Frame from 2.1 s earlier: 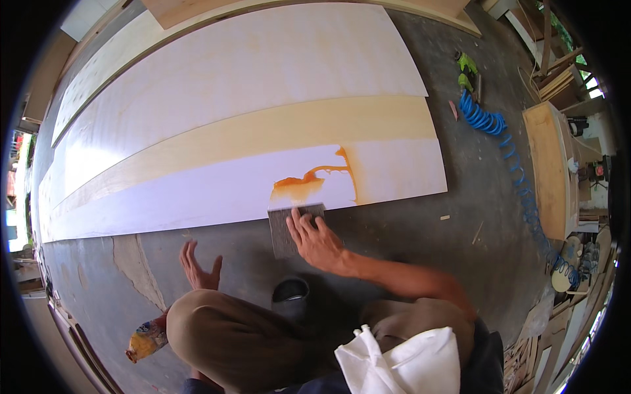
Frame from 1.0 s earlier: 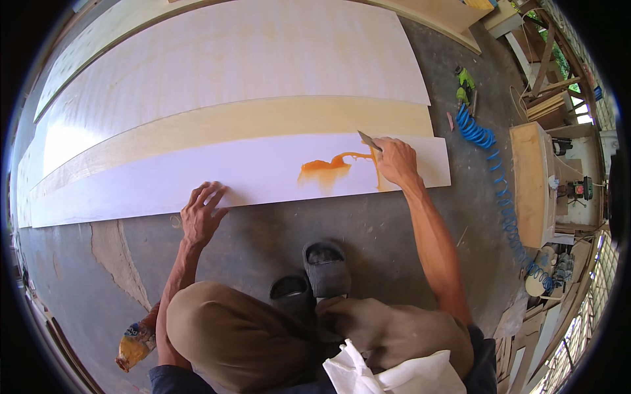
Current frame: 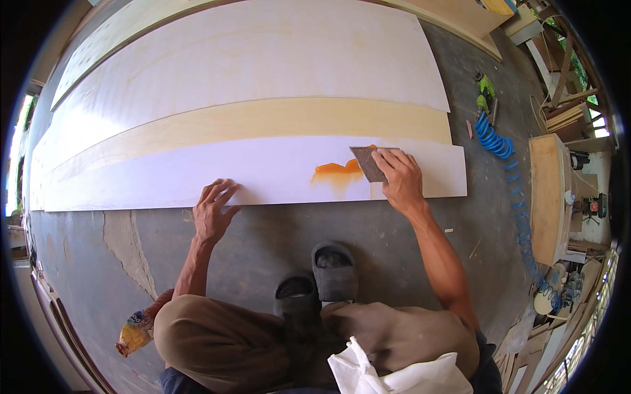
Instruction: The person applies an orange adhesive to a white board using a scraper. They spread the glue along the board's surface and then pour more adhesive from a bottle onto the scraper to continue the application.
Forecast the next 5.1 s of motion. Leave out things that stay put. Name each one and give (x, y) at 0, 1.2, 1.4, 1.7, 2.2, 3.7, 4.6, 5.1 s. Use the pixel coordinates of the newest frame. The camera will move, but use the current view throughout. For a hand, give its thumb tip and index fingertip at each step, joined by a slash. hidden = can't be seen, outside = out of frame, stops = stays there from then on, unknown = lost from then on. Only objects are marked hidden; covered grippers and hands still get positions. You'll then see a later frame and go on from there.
dark flat rectangular scraper: (375, 164) (372, 155) (373, 155) (372, 179) (343, 170) (344, 158) (310, 163) (312, 154)
right hand: (387, 171)/(376, 153) (381, 164)/(372, 143) (381, 163)/(372, 143) (384, 190)/(372, 171) (354, 179)/(342, 157) (354, 166)/(343, 147) (315, 170)/(309, 151) (314, 161)/(310, 141)

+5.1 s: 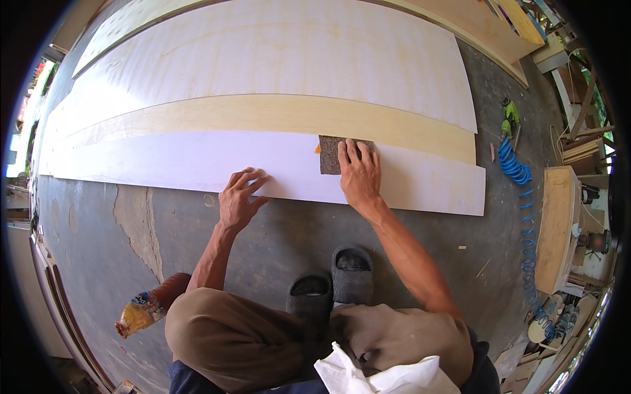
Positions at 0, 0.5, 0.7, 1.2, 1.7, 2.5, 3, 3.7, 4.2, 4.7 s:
dark flat rectangular scraper: (344, 156) (341, 156) (343, 154) (335, 220) (268, 219) (333, 154) (329, 160) (312, 165) (312, 152) (316, 154)
glue-stained plastic adhesive bottle: (152, 305) (152, 305) (152, 305) (152, 305) (152, 305) (145, 296) (91, 261) (89, 258) (71, 249) (71, 249)
right hand: (344, 163)/(343, 143) (346, 164)/(342, 144) (345, 160)/(343, 143) (350, 230)/(340, 212) (271, 227)/(265, 203) (348, 165)/(338, 148) (344, 166)/(337, 153) (330, 180)/(315, 155) (325, 162)/(315, 143) (329, 166)/(318, 144)

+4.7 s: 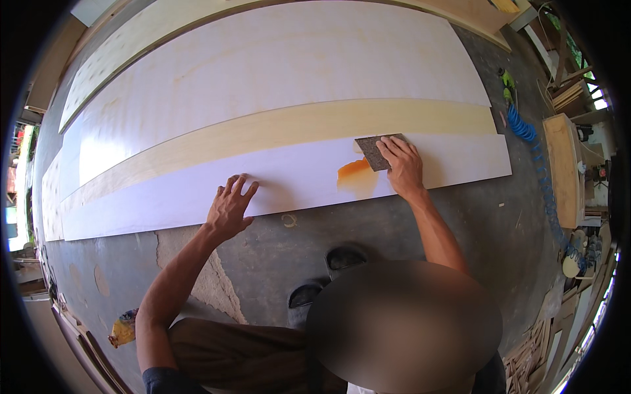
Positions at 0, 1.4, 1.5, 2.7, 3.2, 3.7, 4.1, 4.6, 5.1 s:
dark flat rectangular scraper: (380, 152) (391, 191) (392, 196) (348, 156) (347, 154) (348, 158) (358, 211) (318, 166) (316, 159)
right hand: (393, 160)/(380, 142) (409, 200)/(391, 182) (410, 205)/(392, 187) (354, 161)/(346, 144) (356, 159)/(348, 143) (355, 163)/(346, 147) (375, 218)/(360, 201) (326, 172)/(318, 154) (321, 163)/(316, 147)

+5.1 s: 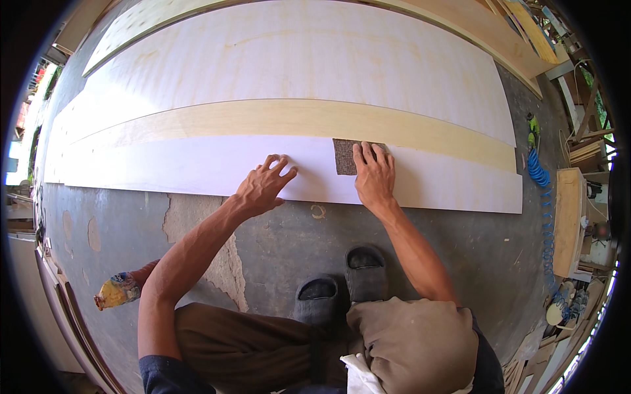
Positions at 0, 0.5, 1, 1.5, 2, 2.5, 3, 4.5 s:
dark flat rectangular scraper: (357, 158) (355, 166) (358, 157) (355, 215) (302, 212) (454, 168) (378, 177) (344, 204)
glue-stained plastic adhesive bottle: (127, 287) (127, 287) (127, 287) (127, 287) (127, 287) (127, 287) (127, 287) (87, 269)
left hand: (280, 201)/(295, 168) (279, 201)/(294, 168) (281, 200)/(296, 168) (280, 200)/(294, 168) (244, 197)/(253, 160) (239, 199)/(245, 161) (202, 240)/(194, 208) (103, 266)/(97, 269)
right hand: (361, 163)/(359, 146) (361, 171)/(357, 155) (361, 163)/(358, 146) (372, 226)/(360, 206) (307, 216)/(302, 193) (447, 180)/(449, 183) (394, 185)/(386, 172) (364, 217)/(348, 200)

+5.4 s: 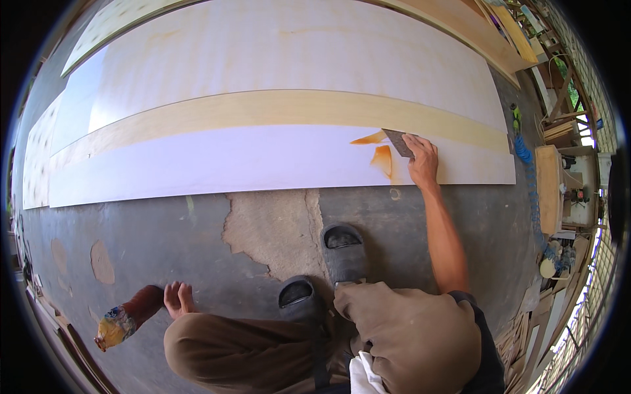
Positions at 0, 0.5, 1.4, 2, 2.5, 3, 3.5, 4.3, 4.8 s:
dark flat rectangular scraper: (401, 144) (397, 144) (393, 144) (393, 179) (369, 148) (365, 142) (364, 142) (365, 152) (362, 177)
left hand: (177, 287)/(166, 282) (204, 204)/(190, 178) (220, 195)/(221, 162) stops
right hand: (414, 157)/(405, 136) (409, 157)/(400, 136) (404, 154)/(395, 136) (411, 187)/(397, 173) (385, 160)/(373, 140) (376, 150)/(368, 132) (372, 150)/(365, 132) (381, 162)/(369, 146) (379, 189)/(366, 172)

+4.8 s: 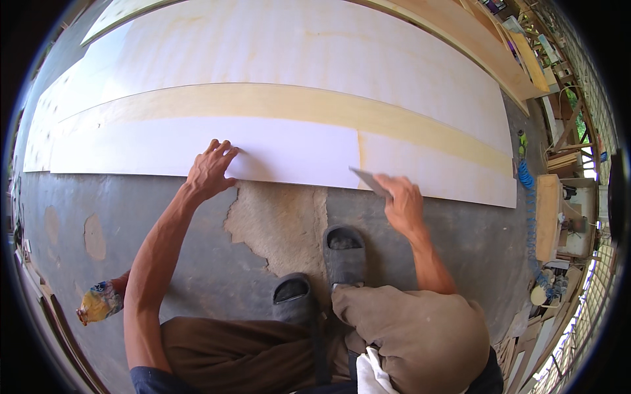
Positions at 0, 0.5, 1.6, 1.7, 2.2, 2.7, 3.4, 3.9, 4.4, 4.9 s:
dark flat rectangular scraper: (372, 182) (352, 146) (348, 152) (349, 144) (347, 161) (325, 157) (316, 140) (317, 145) (315, 135) (316, 191)
right hand: (387, 196)/(375, 178) (362, 159)/(356, 137) (358, 159)/(351, 144) (360, 155)/(353, 139) (363, 173)/(355, 156) (340, 171)/(329, 149) (324, 148)/(318, 129) (326, 155)/(317, 136) (325, 143)/(318, 127) (336, 197)/(324, 186)

